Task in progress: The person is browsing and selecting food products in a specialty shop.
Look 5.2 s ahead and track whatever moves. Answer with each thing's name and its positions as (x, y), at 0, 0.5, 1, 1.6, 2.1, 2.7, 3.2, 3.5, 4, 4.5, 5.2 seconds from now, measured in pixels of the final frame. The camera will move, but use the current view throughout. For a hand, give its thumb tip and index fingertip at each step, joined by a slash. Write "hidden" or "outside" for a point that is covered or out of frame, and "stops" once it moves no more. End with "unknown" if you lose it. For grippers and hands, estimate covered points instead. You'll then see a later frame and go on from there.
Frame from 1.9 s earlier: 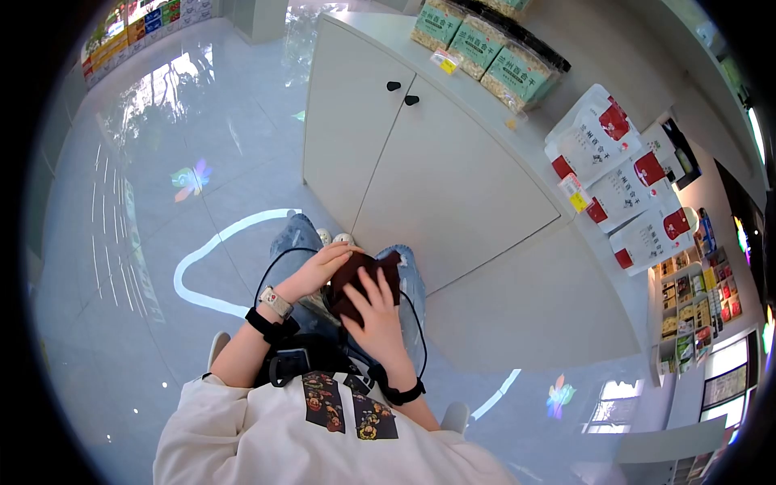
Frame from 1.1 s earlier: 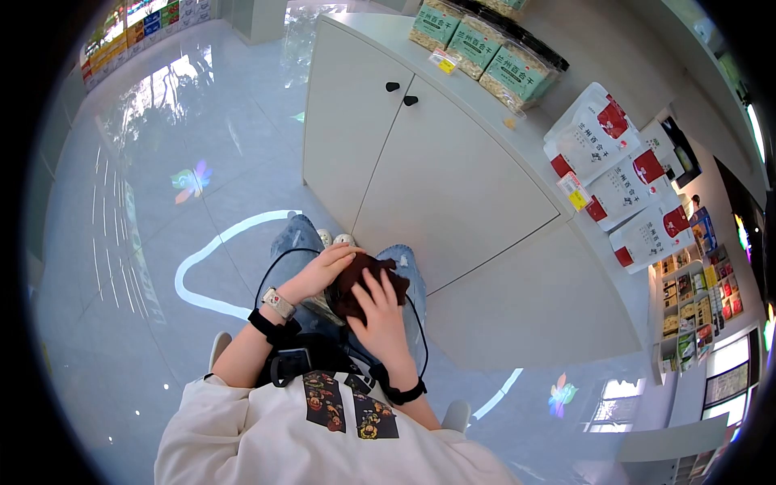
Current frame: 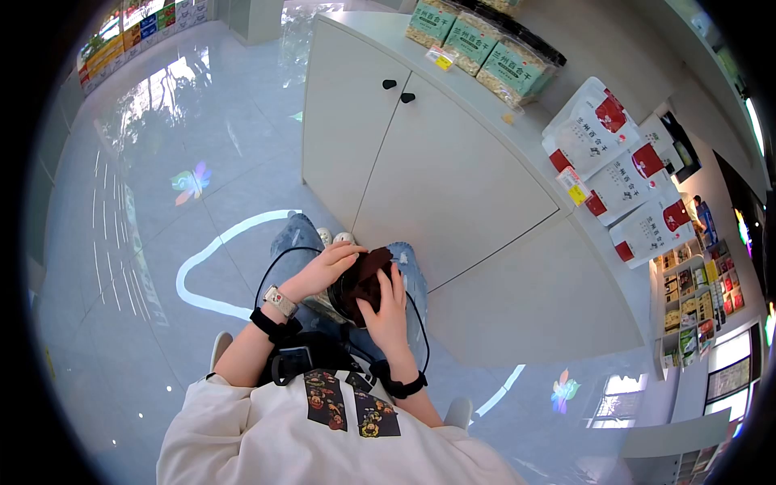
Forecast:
dark brown cloth: (370, 276) (363, 274) (377, 276) (384, 277) (381, 279) (383, 278) (382, 279) (382, 278) (384, 276) (386, 278) (390, 283)
right hand: (360, 300)/(379, 271) (359, 306)/(367, 274) (377, 294)/(388, 269) (379, 292)/(394, 272) (371, 295)/(395, 270) (380, 292)/(395, 271) (372, 296)/(395, 271) (375, 294)/(394, 270) (382, 293)/(394, 270) (383, 291)/(397, 272) (388, 290)/(400, 273)

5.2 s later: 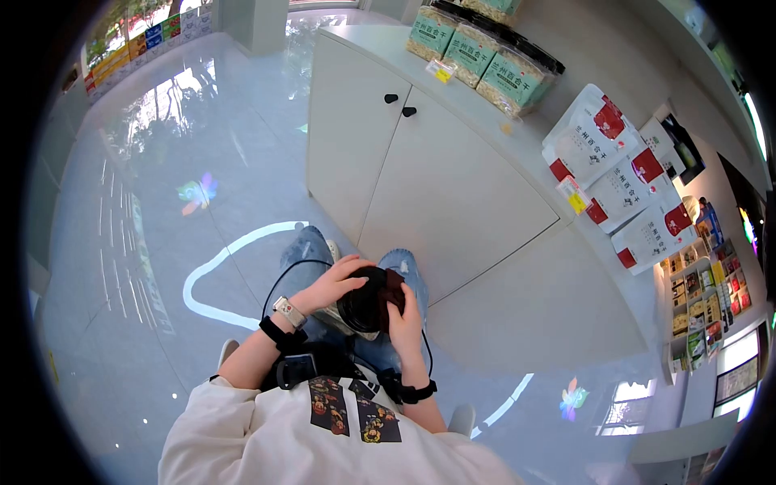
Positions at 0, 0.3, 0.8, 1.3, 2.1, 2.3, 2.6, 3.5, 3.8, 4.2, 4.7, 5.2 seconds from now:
dark brown cloth: (393, 295) (406, 299) (401, 299) (411, 303) (408, 298) (398, 293) (413, 290) (400, 295) (396, 297) (405, 297) (390, 288) (380, 296)
left hand: (364, 284)/(374, 267) (378, 278)/(390, 267) (365, 259)/(384, 256) (380, 290)/(397, 276) (362, 267)/(378, 259) (357, 260)/(372, 258) (358, 258)/(370, 257) (354, 258)/(365, 257) (357, 265)/(365, 255) (358, 259)/(371, 263) (365, 271)/(379, 274) (371, 276)/(384, 266)
right hand: (391, 301)/(402, 285) (404, 304)/(415, 288) (402, 302)/(413, 284) (426, 292)/(414, 286) (416, 292)/(407, 285) (405, 299)/(406, 285) (427, 291)/(420, 280) (407, 296)/(402, 283) (404, 299)/(399, 286) (412, 296)/(407, 285) (395, 304)/(391, 297) (387, 304)/(387, 298)

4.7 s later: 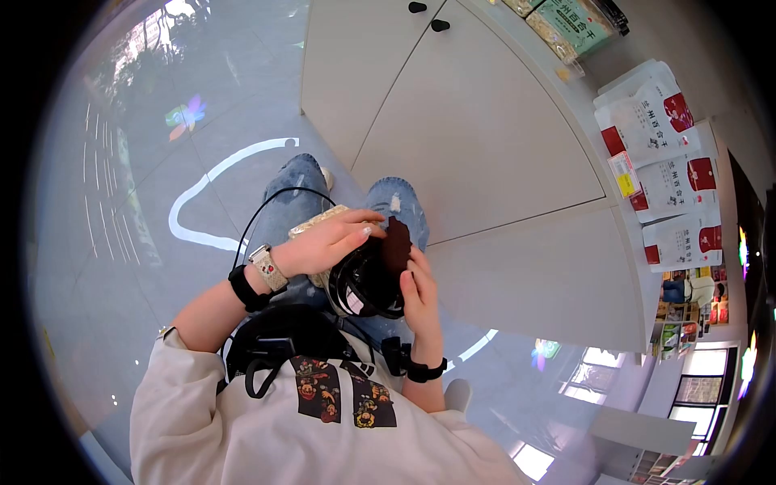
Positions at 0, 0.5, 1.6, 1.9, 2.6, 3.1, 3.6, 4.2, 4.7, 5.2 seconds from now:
dark brown cloth: (395, 250) (382, 262) (409, 279) (409, 286) (386, 255) (385, 250) (402, 259) (403, 265) (393, 259) (396, 262)
left hand: (366, 233)/(383, 233) (374, 240)/(391, 223) (369, 226)/(381, 218) (366, 228)/(379, 218) (368, 239)/(386, 213) (378, 248)/(394, 206) (384, 283)/(398, 214) (376, 307)/(403, 226) stops
right hand: (400, 273)/(396, 262) (391, 274)/(392, 265) (414, 261)/(413, 265) (413, 264)/(418, 276) (381, 294)/(377, 274) (384, 275)/(384, 257) (412, 261)/(409, 246) (417, 260)/(411, 254) (398, 271)/(399, 257) (413, 262)/(407, 253)

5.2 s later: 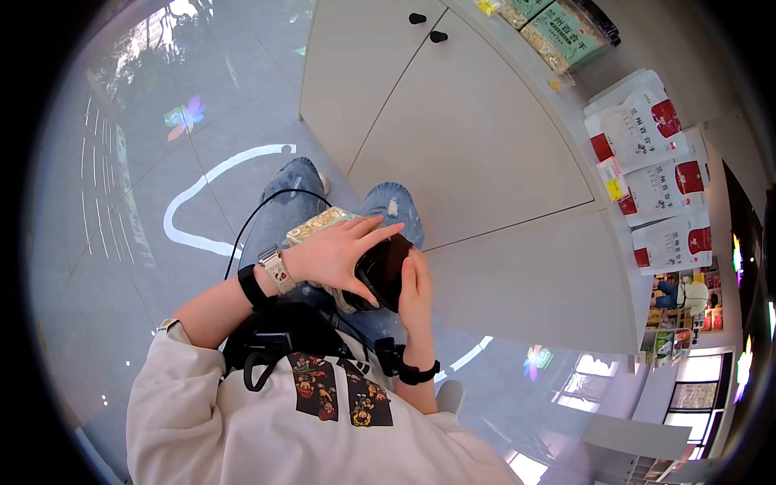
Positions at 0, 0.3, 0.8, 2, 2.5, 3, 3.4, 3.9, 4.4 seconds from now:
dark brown cloth: (393, 261) (401, 276) (403, 276) (395, 262) (399, 270) (401, 257) (401, 259) (403, 256) (420, 253)
right hand: (409, 261)/(403, 253) (418, 258)/(410, 258) (417, 260)/(412, 265) (412, 259)/(402, 247) (416, 256)/(404, 246) (418, 255)/(402, 246) (433, 254)/(407, 242) (434, 254)/(413, 236) (454, 264)/(431, 244)

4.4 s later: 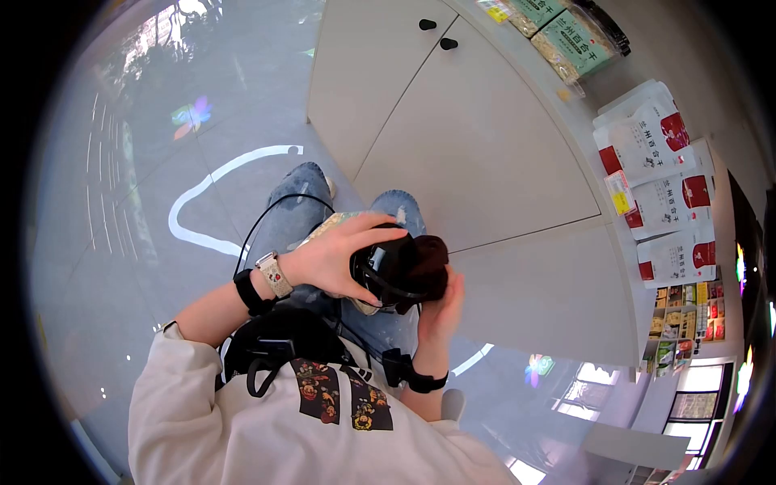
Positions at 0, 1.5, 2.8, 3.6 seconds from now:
dark brown cloth: (427, 264) (409, 264) (428, 262) (409, 275)
left hand: (373, 297)/(404, 232) (369, 227)/(373, 195) (367, 266)/(387, 204) (365, 247)/(381, 200)
right hand: (460, 276)/(437, 255) (388, 290)/(401, 274) (401, 281)/(417, 257) (400, 288)/(402, 277)

